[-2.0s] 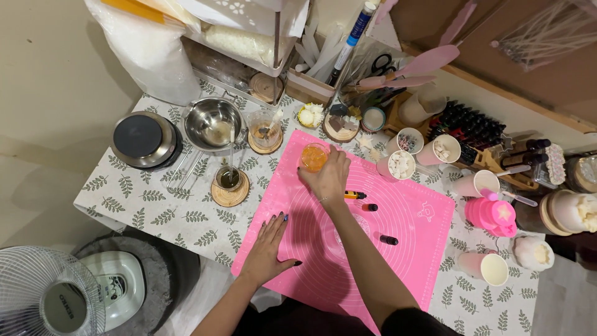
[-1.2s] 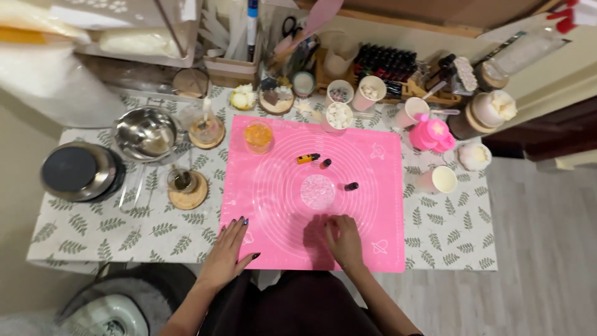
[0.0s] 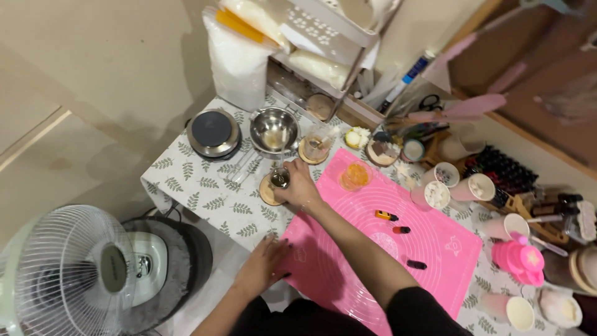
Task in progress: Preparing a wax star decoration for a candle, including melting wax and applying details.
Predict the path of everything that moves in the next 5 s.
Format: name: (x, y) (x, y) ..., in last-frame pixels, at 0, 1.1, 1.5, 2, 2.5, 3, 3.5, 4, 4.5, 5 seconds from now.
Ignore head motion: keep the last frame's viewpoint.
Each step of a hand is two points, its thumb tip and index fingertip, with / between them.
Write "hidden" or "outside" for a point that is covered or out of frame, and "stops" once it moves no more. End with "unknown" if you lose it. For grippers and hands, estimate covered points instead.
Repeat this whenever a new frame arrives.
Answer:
glass beaker with stirring rod: (280, 178) (199, 122) stops
left hand: (287, 276)/(287, 247) (285, 273)/(295, 250) (287, 270)/(295, 251) (282, 271)/(293, 251) (272, 262)/(287, 249) (273, 267)/(285, 249) (271, 263)/(280, 246) (272, 274)/(288, 253) stops
right hand: (276, 193)/(285, 167) (201, 136)/(208, 109) (205, 162)/(217, 152) (206, 186)/(231, 174) (208, 181)/(229, 167) (209, 180)/(230, 163) (208, 182)/(228, 165) (211, 181)/(226, 166) (207, 182)/(231, 163) (207, 184)/(228, 166)

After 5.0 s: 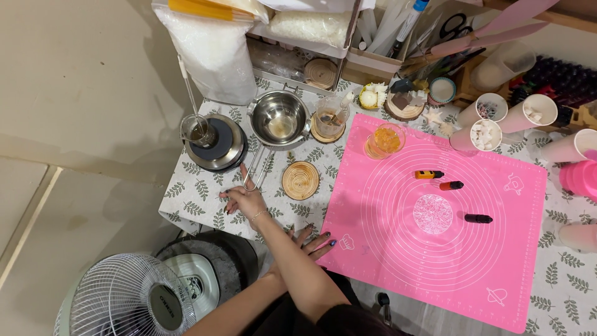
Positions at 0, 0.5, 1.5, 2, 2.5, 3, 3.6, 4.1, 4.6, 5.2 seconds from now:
glass beaker with stirring rod: (198, 131) (198, 131) (198, 131) (198, 131) (198, 131) (198, 131) (209, 129) (211, 130) stops
left hand: (320, 271)/(332, 244) (321, 269)/(331, 244) (323, 268)/(332, 243) (323, 269)/(333, 244) (323, 270)/(334, 246) (283, 287)/(293, 270) (220, 143)/(193, 114) (223, 143)/(196, 117) (267, 185)/(267, 180) (302, 213)/(295, 194)
right hand: (230, 193)/(246, 167) (230, 194)/(246, 167) (233, 194)/(246, 171) (233, 194)/(247, 171) (234, 195)/(249, 169) (267, 228)/(262, 217) (316, 217)/(310, 206) (312, 233)/(309, 219) (328, 229)/(330, 214) (332, 161)/(352, 141)

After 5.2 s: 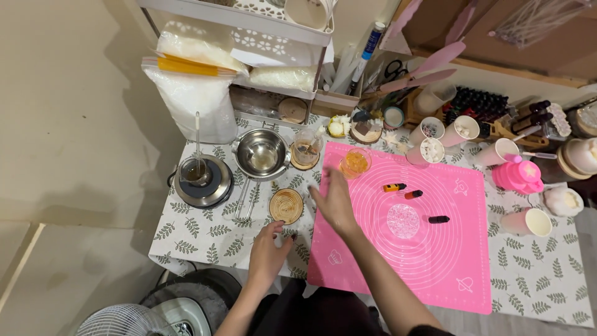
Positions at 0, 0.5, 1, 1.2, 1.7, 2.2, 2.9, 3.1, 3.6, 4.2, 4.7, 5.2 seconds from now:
clear plastic measuring cup: (306, 147) (308, 141) (321, 161) (325, 175) (314, 202) (336, 220) (494, 226) (554, 234) (579, 221) (554, 219) (523, 225) (497, 217)
small metal spoon with white handle: (313, 141) (310, 140) (324, 166) (330, 182) (320, 210) (342, 223) outside outside (561, 231) (562, 215) (491, 158) (491, 154)
pink paper cup with pale interior: (529, 222) (529, 222) (529, 222) (529, 222) (529, 222) (529, 222) (529, 222) (529, 222) (529, 222) (538, 216) (476, 162) (478, 158)
left hand: (290, 240)/(280, 222) (279, 240)/(270, 224) (297, 225)/(286, 197) (316, 217)/(291, 175) (319, 222)/(303, 183) (336, 237)/(328, 197) (479, 245)/(476, 204) (532, 254)/(535, 212) (563, 243)/(554, 199) (546, 241)/(525, 197) (515, 245)/(496, 205) (493, 235)/(472, 202)
right hand: (311, 187)/(326, 167) (300, 156)/(312, 119) (311, 178)/(329, 140) (317, 194)/(338, 153) (306, 225)/(327, 180) (337, 232)/(343, 222) outside outside (555, 233)/(557, 230) (563, 224)/(555, 216) (494, 166)/(491, 161) (492, 173)/(490, 172)

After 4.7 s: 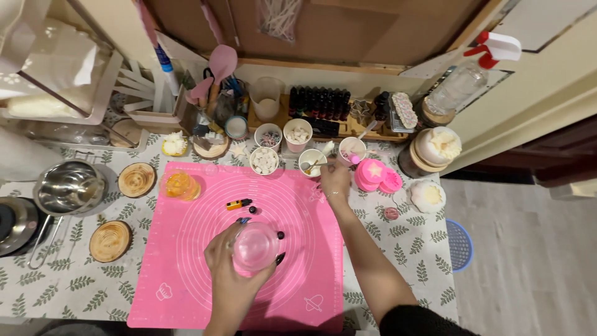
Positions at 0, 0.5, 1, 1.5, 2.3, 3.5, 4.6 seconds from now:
clear plastic measuring cup: (255, 246) (229, 243) (226, 247) (209, 260) (216, 250) (121, 168) (132, 172)
left hand: (273, 264)/(240, 226) (250, 257)/(215, 226) (247, 262)/(210, 232) (235, 273)/(196, 246) (240, 264)/(202, 236) (139, 177)/(100, 163) (215, 241)/(211, 222)
right hand: (324, 166)/(326, 161) (319, 175)/(325, 172) (274, 168)/(272, 162) (277, 174)/(275, 167) (283, 196)/(286, 186) (179, 266)/(189, 248) (271, 238)/(283, 227)

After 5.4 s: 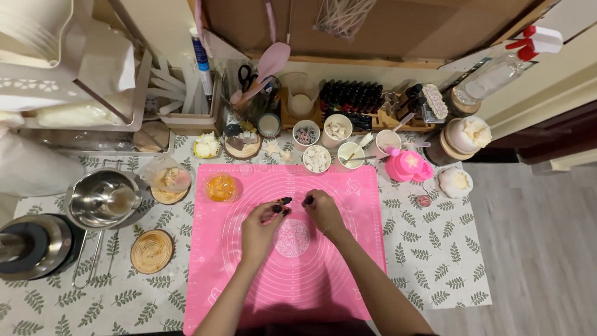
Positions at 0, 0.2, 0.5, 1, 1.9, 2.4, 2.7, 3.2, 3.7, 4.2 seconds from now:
yellow dye bottle with black cap: (281, 203) (281, 203) (280, 205) (344, 211) (403, 172) (388, 126) (360, 130) (354, 127) (371, 132) (395, 78)
red dye bottle with black cap: (276, 209) (256, 215) (265, 202) (351, 87) (357, 87) hidden hidden hidden hidden hidden
dark dye bottle with black cap: (309, 200) (298, 200) hidden hidden (414, 180) (419, 130) (409, 74) (381, 79) hidden hidden
left hand: (284, 213)/(278, 204) (263, 221)/(260, 210) (273, 210)/(268, 194) (360, 92)/(361, 80) (367, 89)/(363, 83) (381, 130)/(384, 124) (356, 133)/(363, 136) (351, 130)/(357, 124) (359, 138)/(366, 139) (354, 149)/(359, 148)
right hand: (307, 206)/(308, 196) (295, 208)/(298, 200) (295, 208)/(286, 197) (346, 218)/(346, 207) (406, 183)/(402, 172) (420, 134)/(410, 132) (408, 77)/(409, 66) (380, 81)/(382, 71) (385, 133)/(373, 115) (398, 78)/(397, 70)

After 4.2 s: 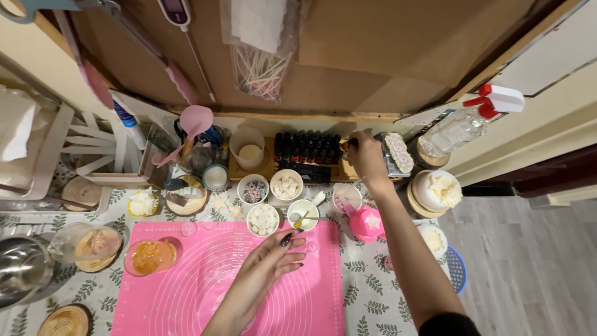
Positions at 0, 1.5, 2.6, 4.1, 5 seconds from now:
yellow dye bottle with black cap: (349, 145) (277, 144) hidden hidden hidden
pink silicone mold with wax star: (369, 223) hidden (363, 220) outside outside
left hand: (283, 243)/(296, 235) (252, 274)/(264, 261) (301, 280)/(314, 281) outside outside
right hand: (352, 144)/(351, 136) (275, 146)/(276, 137) (352, 232)/(380, 214) outside outside

